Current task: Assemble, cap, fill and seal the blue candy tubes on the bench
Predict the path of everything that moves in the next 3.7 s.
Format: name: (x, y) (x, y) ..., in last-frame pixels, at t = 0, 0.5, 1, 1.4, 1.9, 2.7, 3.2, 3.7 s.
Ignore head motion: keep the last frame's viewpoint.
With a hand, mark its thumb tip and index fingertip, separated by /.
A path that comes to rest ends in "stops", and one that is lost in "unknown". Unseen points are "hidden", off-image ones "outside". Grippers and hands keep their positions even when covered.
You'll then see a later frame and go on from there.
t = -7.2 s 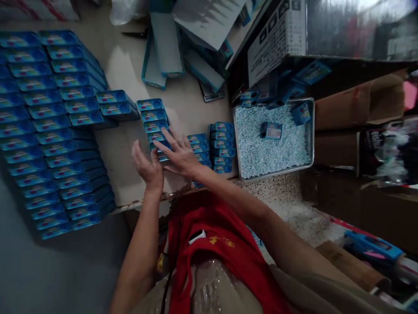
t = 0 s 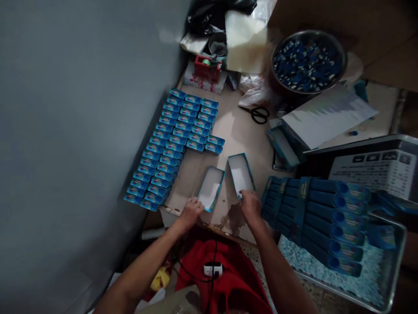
teal cardboard display tray: (211, 188) (196, 178) (199, 179) (197, 185) (197, 183) (197, 183) (197, 183) (196, 186)
teal cardboard display tray: (241, 174) (222, 175) stops
bunch of three blue candy tubes: (198, 139) (198, 139) (197, 141) (196, 170) stops
bunch of three blue candy tubes: (205, 118) (205, 118) (205, 118) (205, 118) (205, 118) (205, 116) (200, 120) (200, 188)
left hand: (201, 211)/(202, 212) (193, 203)/(196, 200) (192, 180)/(191, 173) (190, 181)/(190, 172) (189, 187)/(182, 179) (185, 195)/(182, 185) (184, 194)/(183, 191) (192, 204)/(187, 185)
right hand: (245, 201)/(241, 200) (191, 151)/(195, 131) (195, 150)/(189, 130) (197, 180)/(195, 161) (193, 141)/(205, 112) (199, 126)/(209, 109) (195, 135)/(205, 100) (196, 202)/(193, 193)

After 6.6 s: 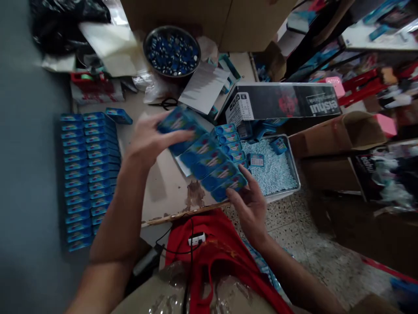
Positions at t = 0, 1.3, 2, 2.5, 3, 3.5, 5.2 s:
teal cardboard display tray: (199, 161) (231, 161) stops
teal cardboard display tray: (156, 174) (156, 174) (156, 174) (157, 202) (152, 206) (155, 201) (160, 192)
bunch of three blue candy tubes: (185, 135) hidden (265, 123) stops
bunch of three blue candy tubes: (221, 176) hidden (251, 171) stops
bunch of three blue candy tubes: (103, 220) (103, 220) (107, 237) (140, 197) (131, 200) (131, 200) (153, 179)
bunch of three blue candy tubes: (101, 194) (101, 194) (101, 194) (101, 194) (101, 194) (103, 202) (162, 200)
left hand: (184, 133)/(182, 127) (149, 223)/(152, 221) (94, 244)/(96, 232) (161, 204)/(149, 199) (151, 206)/(148, 201) (105, 211)/(110, 201) (165, 206)/(167, 206)
right hand: (227, 191)/(237, 166) (130, 224)/(133, 216) (112, 242)/(97, 228) (159, 196)/(148, 175) (138, 199)/(132, 177) (111, 212)/(104, 196) (155, 167)/(155, 164)

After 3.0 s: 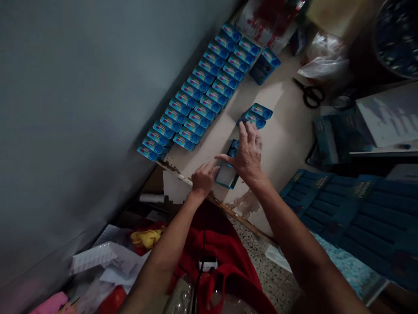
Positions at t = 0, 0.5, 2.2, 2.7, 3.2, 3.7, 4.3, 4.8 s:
teal cardboard display tray: (227, 172) (230, 170) (237, 163) (263, 172) (283, 178) stops
bunch of three blue candy tubes: (235, 150) (235, 150) (246, 147) (262, 158) (292, 169) stops
bunch of three blue candy tubes: (189, 134) (191, 127) (233, 174) (268, 183) (278, 192) stops
teal cardboard display tray: (328, 140) (328, 140) (328, 140) (328, 140) (335, 130) (239, 166) (233, 156) (233, 156)
left hand: (216, 167)/(213, 160) (186, 136)/(193, 130) (233, 182)/(225, 180) (271, 160)/(258, 145) (333, 130)/(322, 123) (224, 168)/(224, 160) (203, 101)/(208, 97) (195, 111)/(196, 103)
right hand: (218, 152)/(234, 127) (185, 140)/(192, 122) (257, 137)/(253, 134) (278, 197)/(267, 190) (275, 200)/(261, 204) (278, 194)/(261, 195) (195, 119)/(212, 97) (201, 119)/(207, 99)

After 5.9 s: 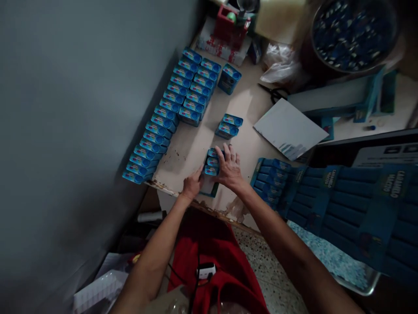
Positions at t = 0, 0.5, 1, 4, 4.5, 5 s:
bunch of three blue candy tubes: (193, 106) (193, 106) (193, 112) (282, 199) (282, 199) hidden
teal cardboard display tray: (330, 98) (330, 98) (330, 98) (348, 79) (326, 103) (201, 148)
left hand: (202, 178)/(205, 167) (175, 185)/(171, 176) (181, 191)/(180, 183) (304, 100)/(308, 88) (285, 122)/(276, 115) (197, 154)/(192, 149)
right hand: (211, 176)/(216, 150) (180, 123)/(187, 101) (192, 124)/(192, 95) unknown

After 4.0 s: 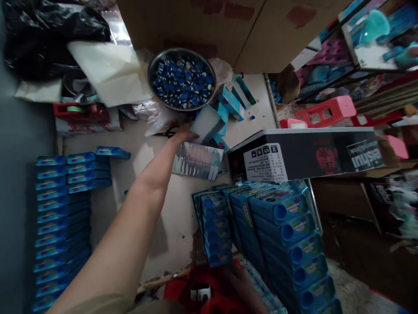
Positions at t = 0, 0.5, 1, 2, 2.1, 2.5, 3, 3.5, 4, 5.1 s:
teal cardboard display tray: (206, 125) (183, 186) (136, 238) (125, 242) (126, 241) (136, 228) (142, 235) (142, 234) (143, 231) (145, 230)
pair of blue candy tubes: (144, 206) (144, 206) (144, 206) (117, 172) (119, 172) (125, 180) (120, 232) (120, 227) (125, 225) (136, 218)
single blue candy tube: (112, 153) (112, 153) (112, 153) (112, 153) (118, 160) (126, 170) (111, 224) (112, 219) (115, 217) (123, 209)
left hand: (197, 138)/(195, 127) (170, 204)/(165, 194) (136, 244)/(129, 240) (124, 254)/(111, 251) (124, 254)/(109, 252) (132, 242)/(126, 232) (133, 243)/(129, 230) (134, 244)/(129, 230) (134, 243)/(132, 232) (144, 245)/(133, 240)

